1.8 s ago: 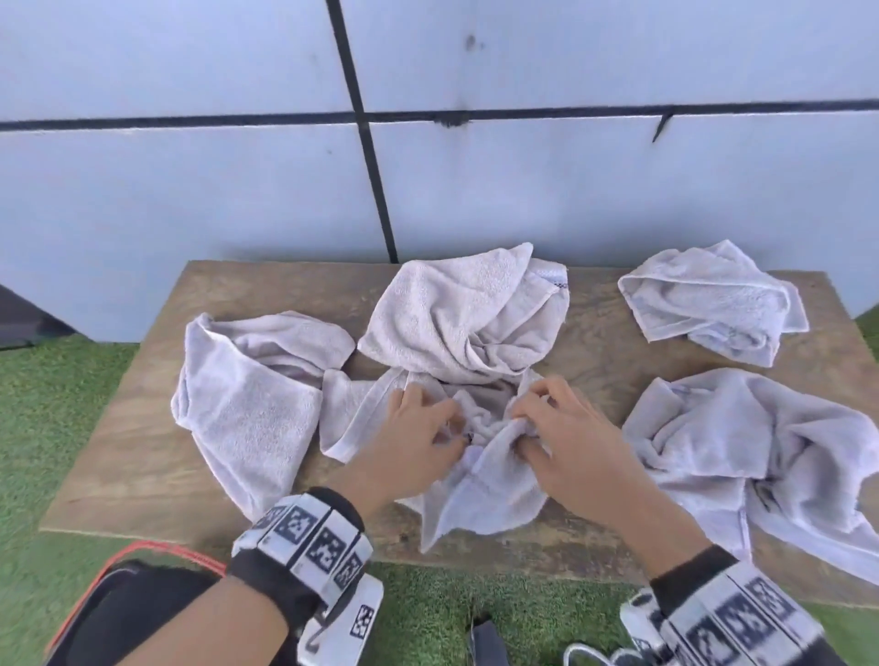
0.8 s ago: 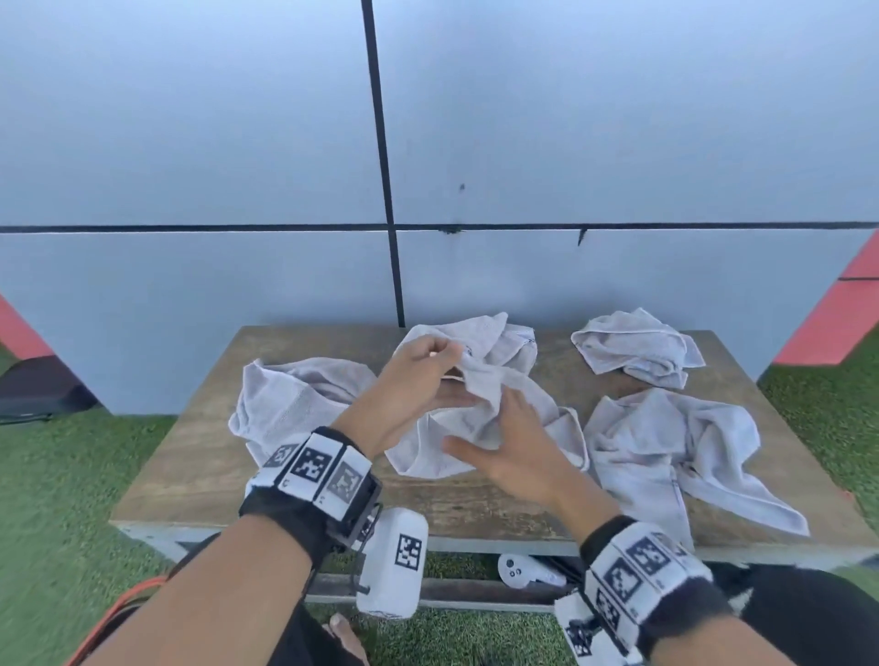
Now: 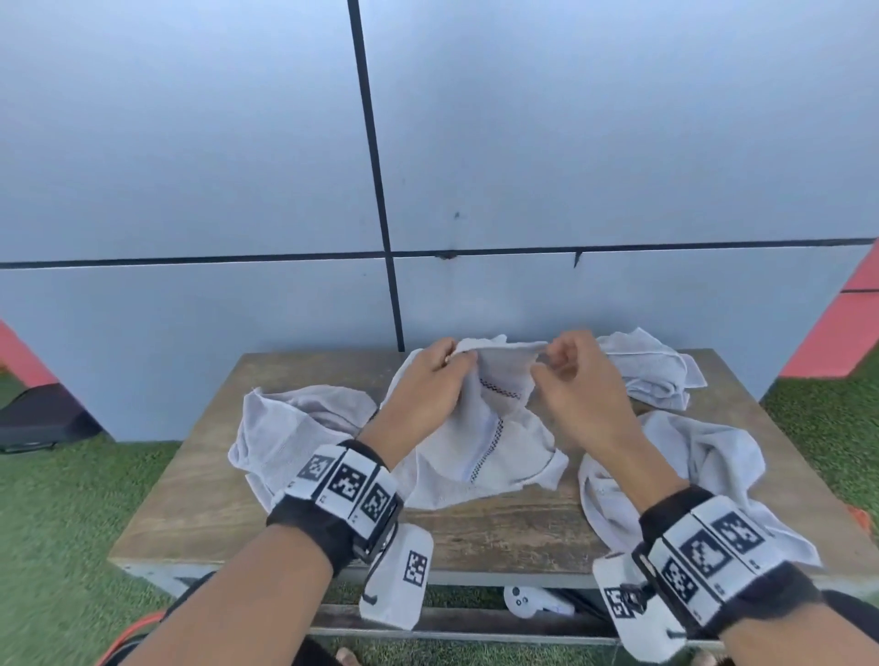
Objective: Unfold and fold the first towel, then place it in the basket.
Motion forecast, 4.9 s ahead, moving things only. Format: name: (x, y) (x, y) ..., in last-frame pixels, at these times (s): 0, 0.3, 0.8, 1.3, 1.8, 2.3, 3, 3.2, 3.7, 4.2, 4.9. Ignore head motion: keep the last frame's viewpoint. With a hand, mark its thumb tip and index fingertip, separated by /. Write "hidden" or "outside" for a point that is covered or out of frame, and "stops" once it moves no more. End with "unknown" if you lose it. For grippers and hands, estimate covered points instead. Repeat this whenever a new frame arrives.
light grey towel with checkered stripe: (488, 428) (487, 433) (482, 469) (486, 492) (491, 270) (486, 270) (492, 222) (487, 250) (502, 245) (580, 207) (598, 245)
left hand: (470, 351)/(462, 377) (496, 377)/(481, 370) (424, 432)/(408, 449) (450, 451)/(429, 455) (442, 224)/(424, 238) (431, 225)/(415, 251) (457, 193)/(457, 208) (442, 189)/(445, 205) (451, 174)/(456, 187) (537, 122)/(539, 141) (534, 147)/(525, 172)
right hand: (533, 364)/(540, 353) (524, 368)/(524, 376) (533, 447)/(561, 458) (518, 459)/(543, 464) (529, 248)/(533, 264) (519, 231)/(521, 242) (562, 188)/(545, 195) (555, 214)/(551, 229) (576, 196)/(571, 211) (692, 147)/(670, 135) (703, 185)/(709, 215)

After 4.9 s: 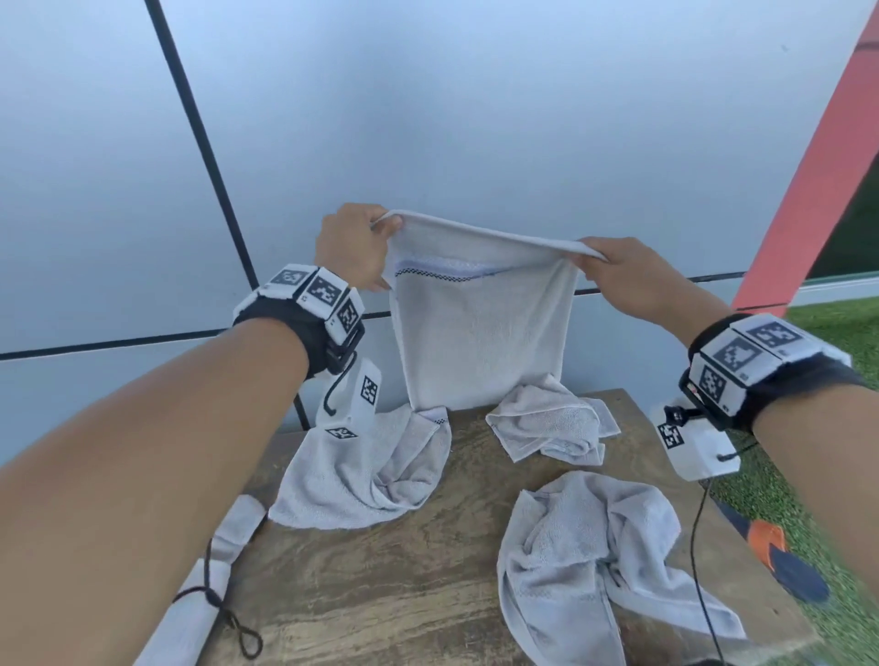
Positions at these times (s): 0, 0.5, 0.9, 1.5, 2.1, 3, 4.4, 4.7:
light grey towel with checkered stripe: (481, 316) (457, 330) outside (485, 570) (493, 575) (458, 588) (329, 593) (333, 628)
left hand: (398, 215)/(394, 241) (314, 237)/(326, 264) (340, 648)/(352, 661) (400, 449)/(380, 472) (435, 455)/(419, 466) (324, 494)/(311, 490) (127, 498)/(137, 501) (128, 548)/(146, 550)
right hand: (574, 251)/(586, 280) (636, 216)/(684, 269) outside (571, 455)/(592, 472) (552, 483)/(555, 484) (539, 454)/(540, 454) (485, 444)/(478, 441) (487, 508)/(490, 512)

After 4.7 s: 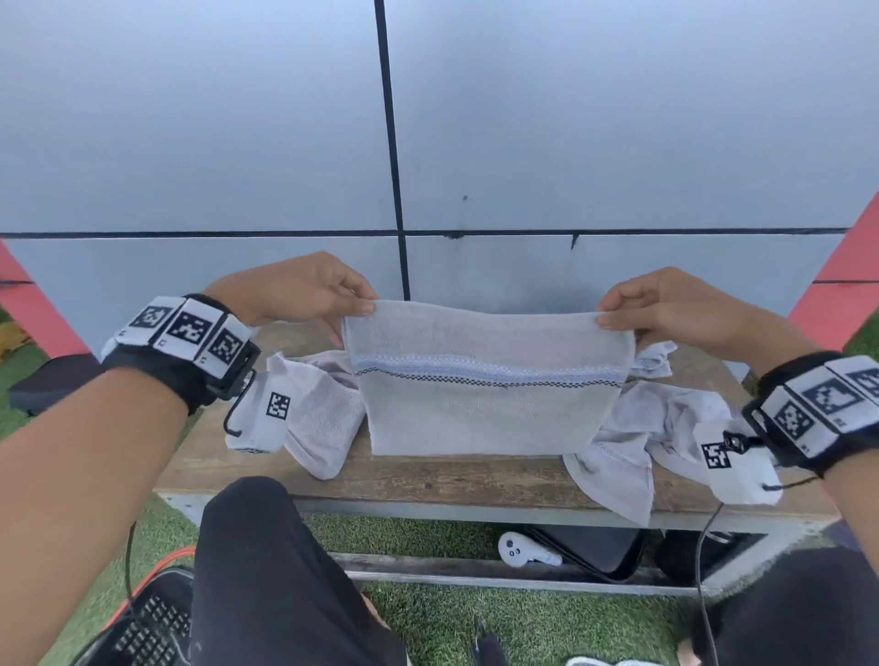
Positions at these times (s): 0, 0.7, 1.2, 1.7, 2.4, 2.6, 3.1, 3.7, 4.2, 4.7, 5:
light grey towel with checkered stripe: (488, 380) (474, 442) (474, 445) (473, 442) (470, 292) (461, 313) (467, 478) (469, 276) (469, 404) stops
left hand: (374, 311)/(378, 320) (389, 364)/(390, 369) (389, 375)/(392, 370) (381, 374)/(388, 369) (368, 241)/(371, 239) (356, 290)/(357, 287) (361, 435)/(362, 431) (360, 213)/(362, 209) (369, 425)/(367, 421) (396, 365)/(393, 368) (400, 356)/(399, 358)
right hand: (597, 324)/(597, 330) (548, 373)/(551, 373) (545, 380)/(542, 375) (541, 361)/(539, 368) (575, 232)/(574, 236) (573, 287)/(573, 294) (561, 419)/(566, 427) (582, 216)/(584, 223) (566, 426)/(569, 429) (560, 368)/(563, 376) (550, 366)/(551, 372)

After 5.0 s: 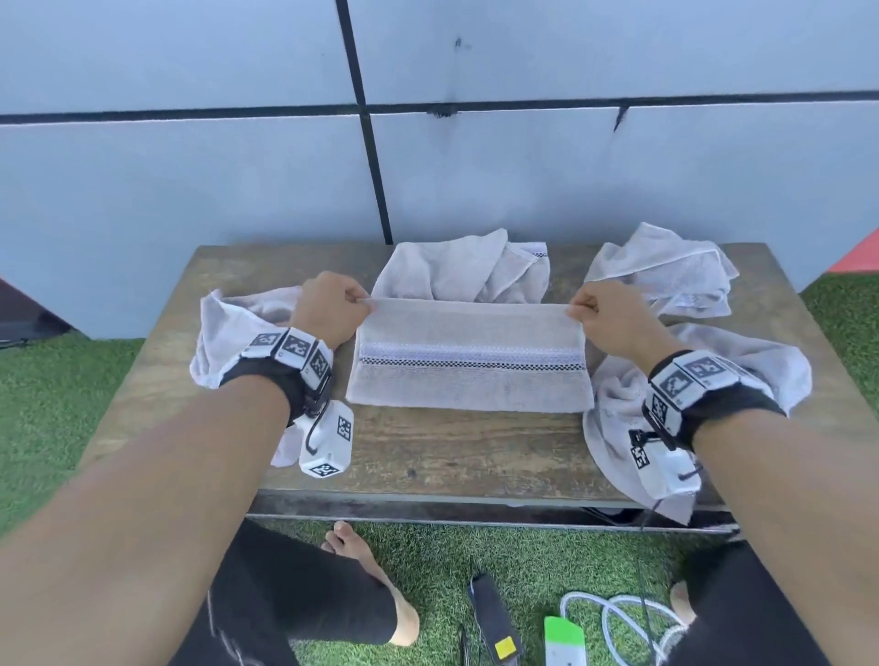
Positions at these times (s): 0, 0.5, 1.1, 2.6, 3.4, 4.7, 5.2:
light grey towel with checkered stripe: (471, 356) (472, 359) (465, 318) (448, 447) (448, 431) (448, 422) (454, 424)
left hand: (371, 299)/(370, 301) (377, 316)/(375, 312) (333, 284)/(334, 275) (330, 471)/(304, 477) (443, 408)/(441, 374) (406, 414)/(390, 368) (413, 424)/(372, 412)
right hand: (572, 309)/(573, 317) (555, 324)/(559, 319) (585, 295)/(599, 281) (562, 486)/(601, 505) (459, 419)/(467, 375) (485, 412)/(494, 366) (510, 404)/(522, 393)

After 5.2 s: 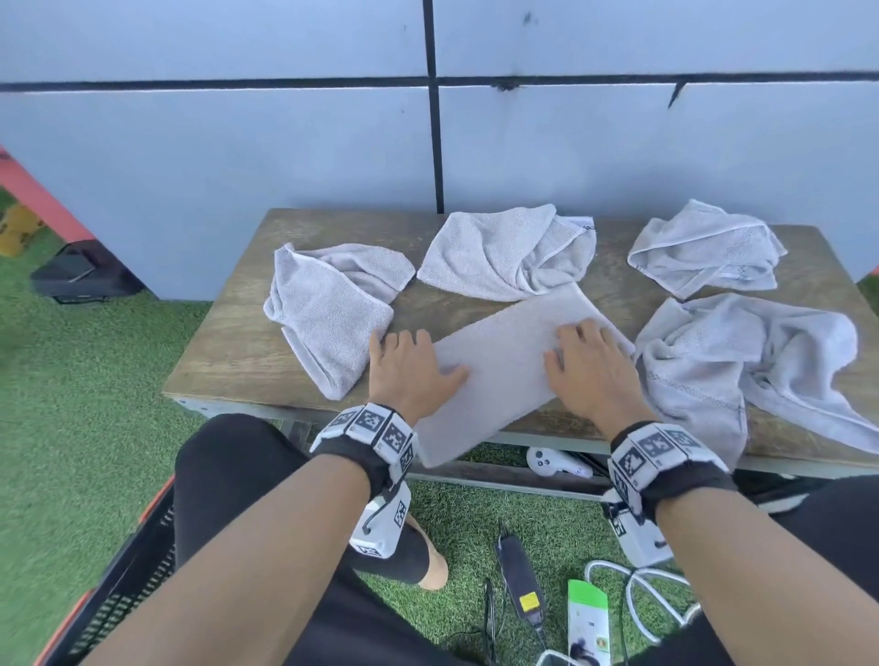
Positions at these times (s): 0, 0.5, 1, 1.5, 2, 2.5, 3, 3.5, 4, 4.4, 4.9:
light grey towel with checkered stripe: (501, 368) (534, 365) (556, 358) (577, 340) (520, 403) (524, 391) (526, 389) (530, 367) (529, 361) (528, 359) (425, 311)
left hand: (464, 363)/(425, 354) (469, 349)/(481, 342) (519, 366)/(513, 326) (556, 291)/(508, 324) (493, 372)/(454, 393) (499, 338)/(474, 366) (500, 323)/(480, 352) (499, 333)/(484, 312) (520, 368)/(509, 325) (507, 357)/(474, 336) (388, 308)/(383, 287)
right hand: (556, 351)/(566, 346) (472, 446)/(492, 367) (537, 427)/(556, 354) (567, 391)/(586, 355) (557, 406)/(559, 410) (573, 374)/(592, 395) (574, 362)/(578, 387) (564, 371)/(588, 357) (536, 371)/(547, 331) (539, 369)/(585, 334) (446, 308)/(454, 312)

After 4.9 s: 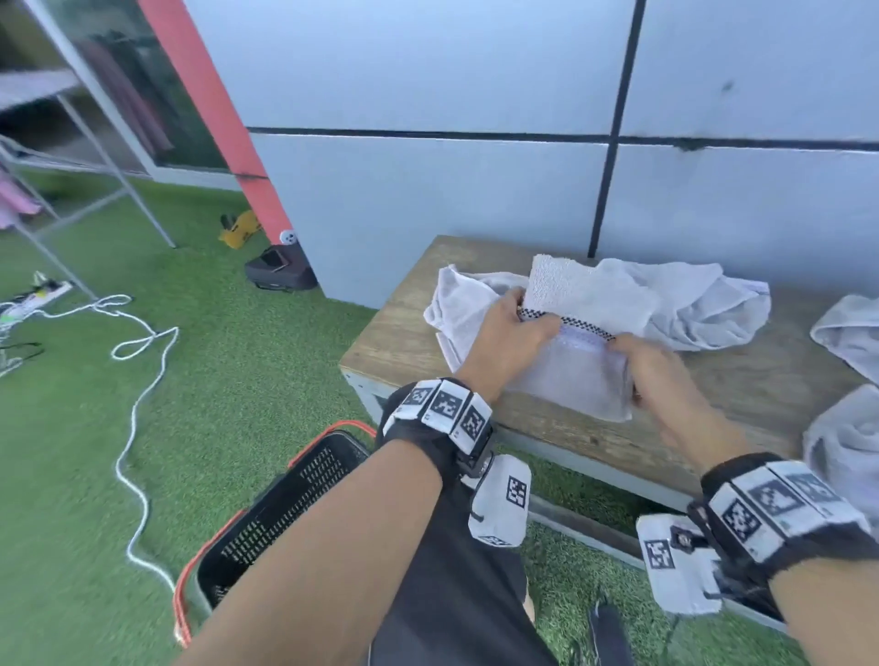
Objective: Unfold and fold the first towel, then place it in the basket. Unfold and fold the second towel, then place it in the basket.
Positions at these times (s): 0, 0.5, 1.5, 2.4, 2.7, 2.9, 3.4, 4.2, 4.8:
light grey towel with checkered stripe: (580, 336) (271, 393) (288, 569) (305, 577) (305, 577) (305, 577) hidden hidden hidden
light grey towel: (464, 305) (464, 305) (464, 305) (464, 305) (464, 305) (464, 305) (482, 320) (526, 339) (680, 309)
left hand: (551, 325)/(547, 307) (236, 402)/(229, 394) (268, 579)/(265, 571) (257, 522)/(265, 520) (236, 430)/(243, 430) (282, 355)/(294, 356) (459, 344)/(464, 334) (542, 308)/(527, 297) (655, 245)/(629, 262)
right hand: (604, 335)/(606, 343) (287, 373)/(309, 354) (303, 542)/(301, 536) (251, 487)/(255, 499) (237, 407)/(231, 420) (305, 339)/(293, 349) (506, 355)/(508, 358) (579, 261)/(576, 264) (805, 263)/(819, 243)

